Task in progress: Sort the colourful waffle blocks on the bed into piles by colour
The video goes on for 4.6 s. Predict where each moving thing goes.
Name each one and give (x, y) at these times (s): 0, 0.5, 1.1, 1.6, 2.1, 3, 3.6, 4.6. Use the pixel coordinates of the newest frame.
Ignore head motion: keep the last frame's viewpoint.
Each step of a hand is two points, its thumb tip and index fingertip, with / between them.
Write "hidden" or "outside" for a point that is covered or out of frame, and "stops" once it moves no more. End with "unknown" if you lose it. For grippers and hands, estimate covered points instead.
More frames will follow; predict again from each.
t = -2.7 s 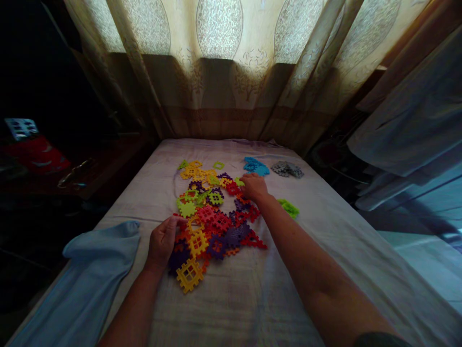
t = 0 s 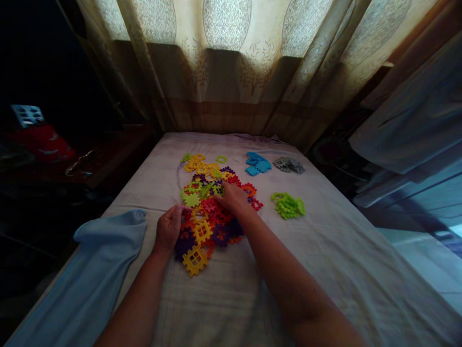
lime green window waffle block: (217, 189) (282, 199) hidden hidden hidden hidden hidden hidden
lime green triangular waffle block: hidden hidden (207, 193) (207, 193) (215, 195) (274, 194) (275, 199) (274, 200)
right hand: (214, 195)/(223, 187) (280, 204)/(285, 195) (250, 202)/(249, 197) (212, 202)/(210, 196) (217, 201)/(223, 189) (281, 197)/(279, 190) (281, 198)/(280, 193) (210, 198)/(213, 190)

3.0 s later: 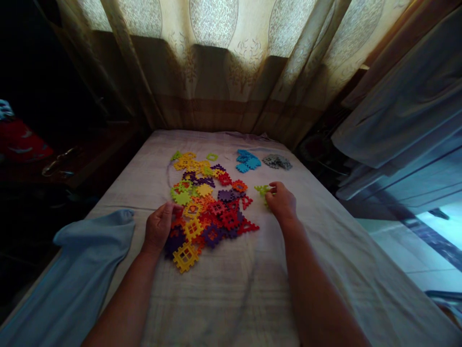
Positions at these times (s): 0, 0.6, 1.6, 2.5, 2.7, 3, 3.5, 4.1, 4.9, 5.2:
solid lime green waffle block: (193, 192) (193, 192) (197, 191) (273, 190) (280, 193) (279, 195) (279, 195) (279, 195) hidden hidden
lime green square waffle block: (182, 197) (182, 197) (182, 197) (182, 197) (182, 197) (182, 197) (182, 197) (185, 196) (276, 200) hidden
left hand: (171, 203)/(180, 210) (171, 203)/(179, 210) (168, 203)/(180, 210) (170, 203)/(179, 209) (172, 202)/(180, 209) (171, 202)/(179, 209) (154, 199)/(169, 205) (153, 200)/(168, 204) (158, 198)/(170, 205) (158, 199)/(170, 205)
right hand: (269, 192)/(267, 185) (269, 194)/(269, 188) (200, 196)/(204, 187) (278, 187)/(276, 188) (286, 189)/(284, 189) (288, 187)/(285, 186) (200, 198)/(201, 195) (181, 203)/(191, 196) (284, 200)/(292, 198) (281, 195)/(285, 196)

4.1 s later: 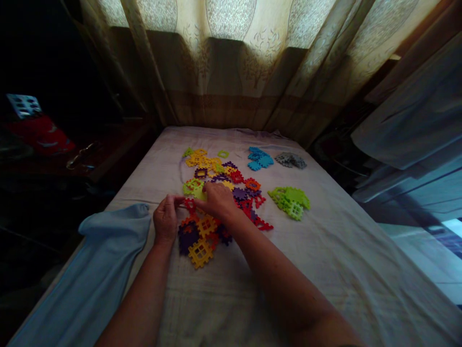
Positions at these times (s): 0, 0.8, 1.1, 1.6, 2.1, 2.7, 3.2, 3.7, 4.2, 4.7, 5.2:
lime green square waffle block: (198, 192) (291, 200) hidden hidden hidden hidden hidden hidden hidden hidden hidden
lime green open waffle block: hidden hidden (196, 184) (196, 184) (199, 183) (279, 196) hidden hidden hidden hidden hidden
lime green frame waffle block: hidden hidden hidden (190, 188) (190, 188) (190, 188) (190, 188) (187, 189) (267, 193) hidden hidden
left hand: (169, 194)/(182, 199) (173, 193)/(184, 200) (173, 194)/(184, 201) (171, 194)/(183, 200) (170, 193)/(182, 200) (172, 194)/(183, 200) (166, 194)/(179, 200) (164, 194)/(178, 200) (166, 193)/(178, 200) (175, 184)/(177, 187) (193, 153)/(187, 151)
right hand: (195, 199)/(204, 192) (299, 200)/(307, 198) (297, 195)/(301, 196) (203, 190)/(206, 184) (200, 189)/(203, 178) (280, 205)/(281, 194) (235, 197)/(234, 195) (192, 194)/(187, 185) (263, 199)/(265, 186) (273, 214)/(268, 214) (329, 201)/(321, 204)

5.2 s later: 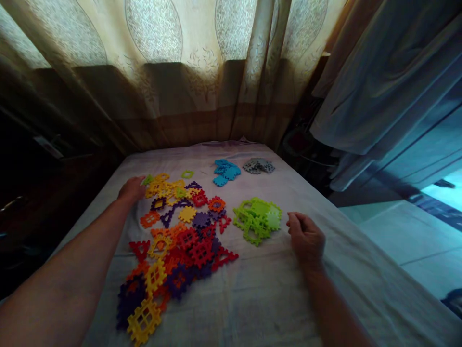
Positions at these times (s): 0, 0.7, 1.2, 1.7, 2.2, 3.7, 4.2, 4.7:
small lime green triangular block: (147, 180) (164, 174) (243, 200) (240, 202) hidden hidden hidden hidden
small lime green square frame: (188, 174) (188, 174) (188, 174) (188, 174) (188, 174) (190, 173) (235, 192) (240, 198)
left hand: (151, 184)/(147, 182) (165, 179)/(161, 178) (240, 206)/(241, 200) (200, 191)/(201, 189) (180, 198)/(182, 190) (192, 177)/(190, 173) (235, 196)/(237, 187) (235, 221)/(231, 198)
right hand: (291, 214)/(288, 217) (300, 201)/(298, 205) (295, 193)/(290, 195) (291, 192)/(286, 193) (288, 192)/(285, 194) (285, 189)/(281, 195) (285, 190)/(281, 195) (283, 192)/(280, 191)

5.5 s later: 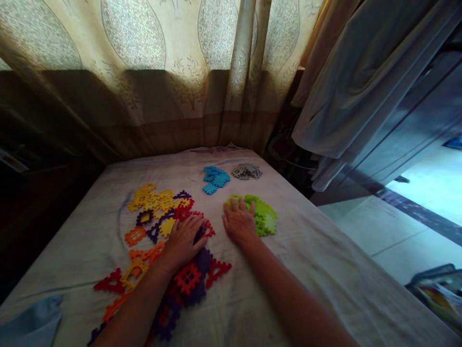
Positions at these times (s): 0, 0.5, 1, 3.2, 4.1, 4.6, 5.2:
pile of lime green blocks: (255, 214) (271, 198) (267, 196) stops
solid purple waffle block: hidden hidden hidden (178, 285) (230, 240) stops
red triangular waffle block: hidden hidden hidden hidden (211, 264) (177, 282) (170, 296)
right hand: (224, 214)/(223, 205) (245, 195)/(244, 189) (254, 210)/(260, 195) (182, 289)/(179, 269) (221, 251)/(222, 246) (187, 279)/(186, 278) (193, 277)/(193, 258)

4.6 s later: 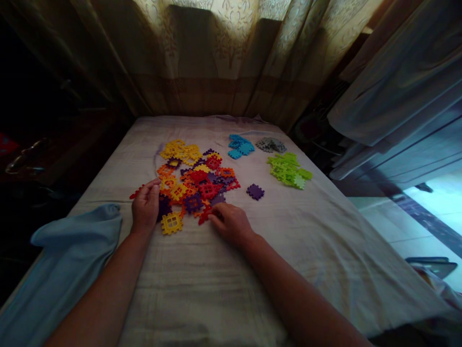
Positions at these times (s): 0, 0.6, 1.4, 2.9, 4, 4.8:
solid purple waffle block: (218, 200) (216, 206) (251, 192) hidden hidden hidden
purple waffle block: hidden hidden (219, 187) (225, 189) (267, 199) (272, 201)
dark purple square waffle block: (164, 205) (164, 205) (164, 205) (164, 205) (160, 209) (213, 216)
left hand: (156, 186)/(159, 182) (156, 186)/(159, 182) (158, 186)/(160, 182) (149, 187)/(152, 182) (154, 214)/(150, 208) (201, 219)/(197, 211)
right hand: (214, 214)/(213, 214) (218, 214)/(218, 201) (248, 196)/(247, 183) (229, 188)/(227, 186) (274, 196)/(266, 192) (225, 217)/(222, 216)

